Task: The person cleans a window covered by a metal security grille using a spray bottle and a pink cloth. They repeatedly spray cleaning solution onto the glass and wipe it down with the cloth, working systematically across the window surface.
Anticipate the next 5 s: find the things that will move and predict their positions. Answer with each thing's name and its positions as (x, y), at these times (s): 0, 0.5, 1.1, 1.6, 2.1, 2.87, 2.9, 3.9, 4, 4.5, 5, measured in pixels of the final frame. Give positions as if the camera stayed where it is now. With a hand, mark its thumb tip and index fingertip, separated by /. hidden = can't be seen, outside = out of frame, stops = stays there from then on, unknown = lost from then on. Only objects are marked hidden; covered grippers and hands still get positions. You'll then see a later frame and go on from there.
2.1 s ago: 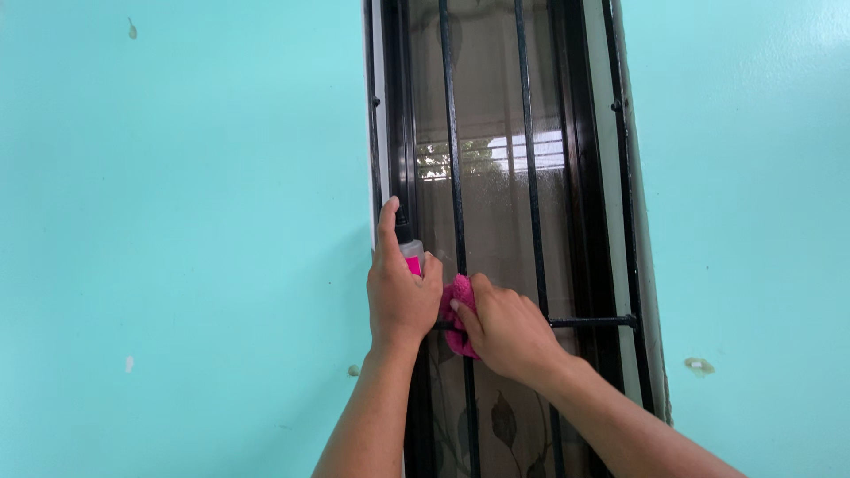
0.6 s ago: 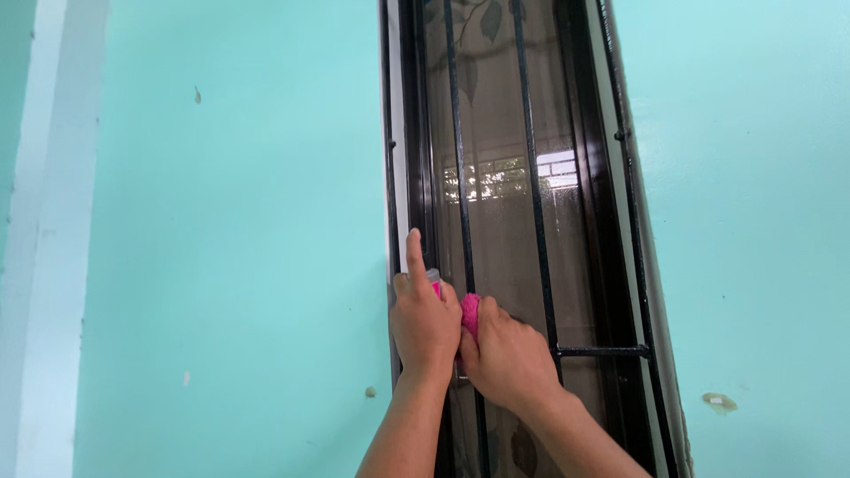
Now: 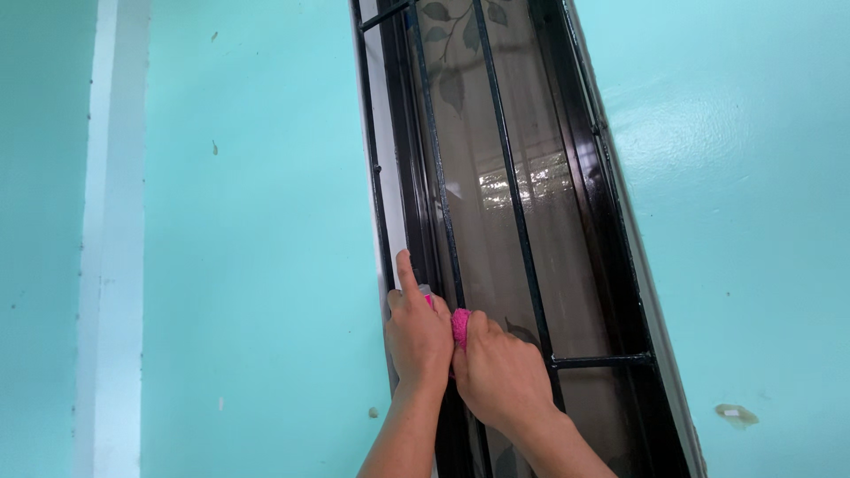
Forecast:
pink cloth: (461, 327) (459, 272) (409, 229) (420, 250) (426, 261) (432, 255) (431, 253) (449, 306) (452, 309) (472, 211) (466, 211)
right hand: (460, 345)/(476, 345) (471, 248)/(479, 246) (402, 262)/(403, 222) (428, 309)/(409, 263) (441, 324)/(417, 266) (425, 287)/(424, 239) (426, 288)/(424, 240) (433, 299)/(425, 273) (432, 300)/(427, 282) (458, 239)/(467, 188) (452, 222)/(464, 180)

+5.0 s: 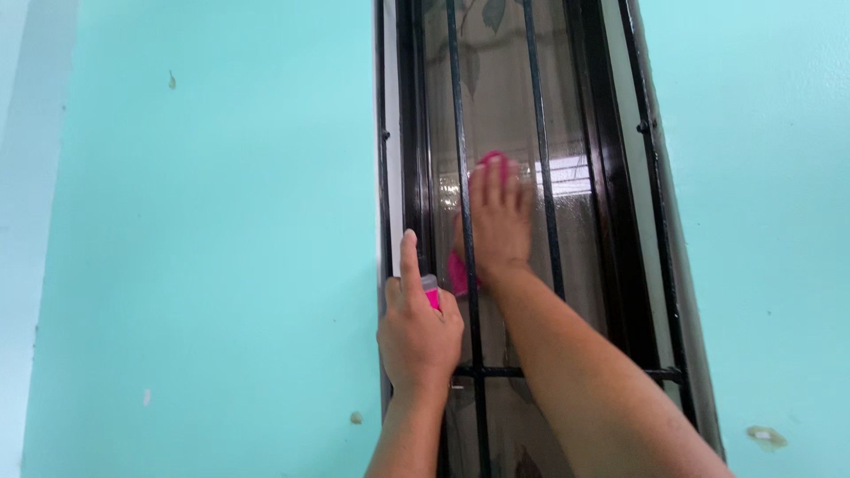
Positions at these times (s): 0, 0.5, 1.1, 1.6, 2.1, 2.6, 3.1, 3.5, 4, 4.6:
pink cloth: (481, 199) (442, 212) (513, 343) (478, 354) (473, 330) (460, 279) (464, 319) (502, 348) (545, 241) (490, 258)
right hand: (464, 209)/(483, 164) (432, 242)/(432, 205) (499, 328)/(492, 306) (481, 346)/(494, 357) (478, 310)/(484, 324) (454, 228)/(467, 241) (451, 275)/(463, 292) (516, 342)/(487, 325) (567, 243)/(564, 212) (495, 285)/(493, 249)

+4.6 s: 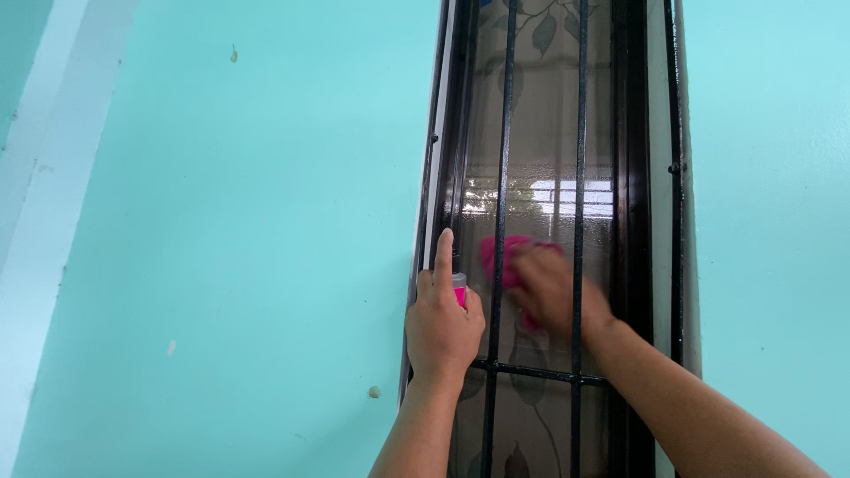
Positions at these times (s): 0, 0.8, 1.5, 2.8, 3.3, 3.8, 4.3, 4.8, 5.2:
pink cloth: (513, 266) (519, 206) (572, 178) (602, 173) (620, 180) (632, 251) (556, 191) (557, 126) (559, 164)
right hand: (515, 290)/(516, 258) (516, 231)/(526, 189) (554, 207)/(576, 170) (596, 212)/(604, 167) (648, 232)/(640, 197) (633, 256)/(618, 228) (554, 182)/(576, 171) (559, 108)/(582, 108) (564, 141)/(582, 148)

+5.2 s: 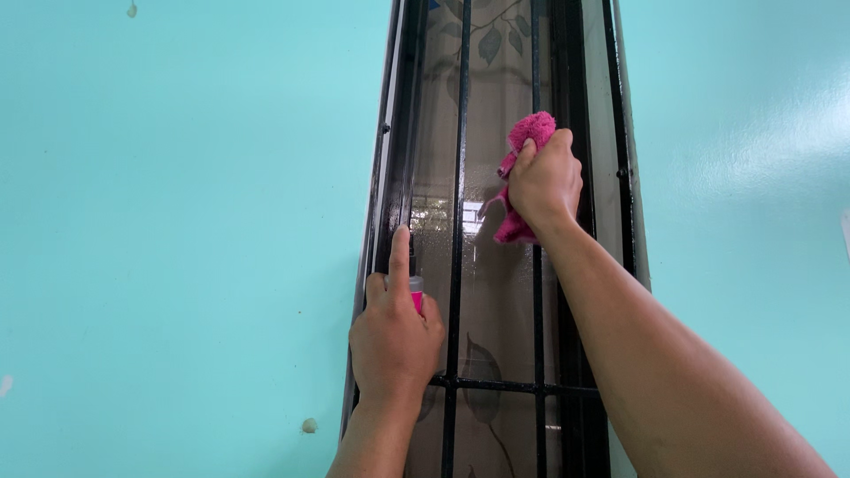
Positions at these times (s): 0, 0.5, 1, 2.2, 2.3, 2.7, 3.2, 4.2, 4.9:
small spray bottle with pink label: (416, 299) (418, 297) (418, 300) (417, 302) (417, 300) (416, 298) (414, 300) (413, 255) (416, 257)
pink cloth: (522, 166) (529, 227) (447, 204) (460, 143) (461, 134) (453, 224) (454, 346) (515, 207) (426, 219)
left hand: (421, 299)/(393, 228) (422, 295)/(397, 225) (426, 300)/(394, 229) (424, 303)/(394, 228) (424, 304)/(396, 229) (421, 301)/(396, 228) (417, 301)/(396, 227) (418, 253)/(392, 202) (423, 254)/(394, 199)
right hand: (528, 142)/(544, 152) (518, 250)/(531, 212) (448, 189)/(462, 189) (449, 172)/(455, 120) (447, 164)/(456, 113) (443, 249)/(450, 202) (465, 364)/(455, 323) (500, 223)/(525, 194) (421, 236)/(418, 207)

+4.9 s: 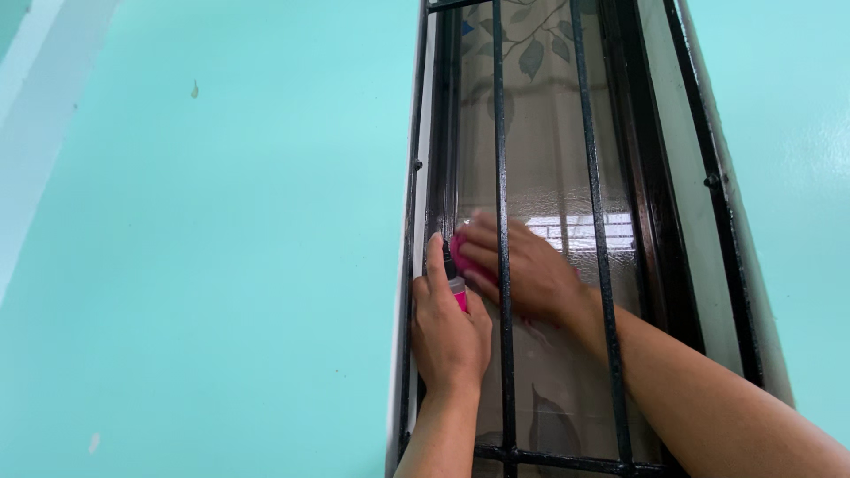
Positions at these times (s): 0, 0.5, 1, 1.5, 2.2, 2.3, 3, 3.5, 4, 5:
small spray bottle with pink label: (460, 299) (456, 300) (454, 301) (451, 301) (455, 299) (452, 299) (448, 297) (452, 299) (453, 299) (466, 275)
pink cloth: (467, 255) (469, 232) (469, 218) (461, 224) (465, 199) (474, 187) (428, 238) (547, 137) (482, 189) (628, 166)
left hand: (467, 294)/(430, 237) (477, 276)/(431, 235) (471, 272)/(434, 234) (470, 273)/(440, 233) (469, 271)/(437, 228) (463, 276)/(427, 239) (458, 269)/(421, 232) (461, 275)/(426, 239) (466, 274)/(431, 234) (471, 252)/(441, 216)
right hand: (464, 274)/(457, 243) (466, 273)/(459, 218) (477, 253)/(463, 210) (467, 261)/(450, 220) (472, 230)/(459, 195) (475, 199)/(468, 164) (459, 295)/(436, 266) (541, 161)/(564, 119) (502, 214)/(492, 169) (587, 213)/(621, 167)

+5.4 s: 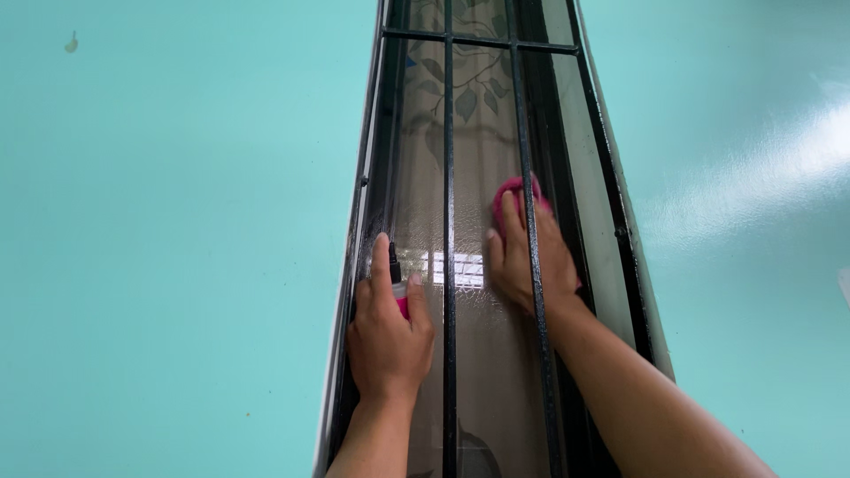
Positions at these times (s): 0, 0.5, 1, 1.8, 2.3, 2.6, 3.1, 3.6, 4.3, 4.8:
small spray bottle with pink label: (401, 303) (400, 308) (401, 305) (398, 308) (399, 303) (395, 308) (397, 309) (393, 312) (395, 337) (406, 311)
pink cloth: (517, 203) (507, 208) (420, 264) (421, 263) (425, 275) (488, 249) (563, 221) (539, 190) (551, 194) (523, 173)
left hand: (414, 273)/(375, 230) (412, 284)/(376, 245) (413, 278)/(377, 235) (411, 281)/(375, 237) (411, 281)/(374, 242) (406, 281)/(369, 238) (413, 281)/(371, 240) (406, 287)/(368, 247) (411, 316)/(379, 271) (424, 276)/(386, 226)
right hand: (495, 232)/(518, 192) (492, 232)/(499, 210) (423, 318)/(410, 274) (427, 314)/(419, 268) (434, 321)/(422, 272) (493, 280)/(483, 247) (529, 260)/(547, 218) (532, 218)/(525, 202) (510, 230)/(538, 178) (513, 224)/(516, 169)

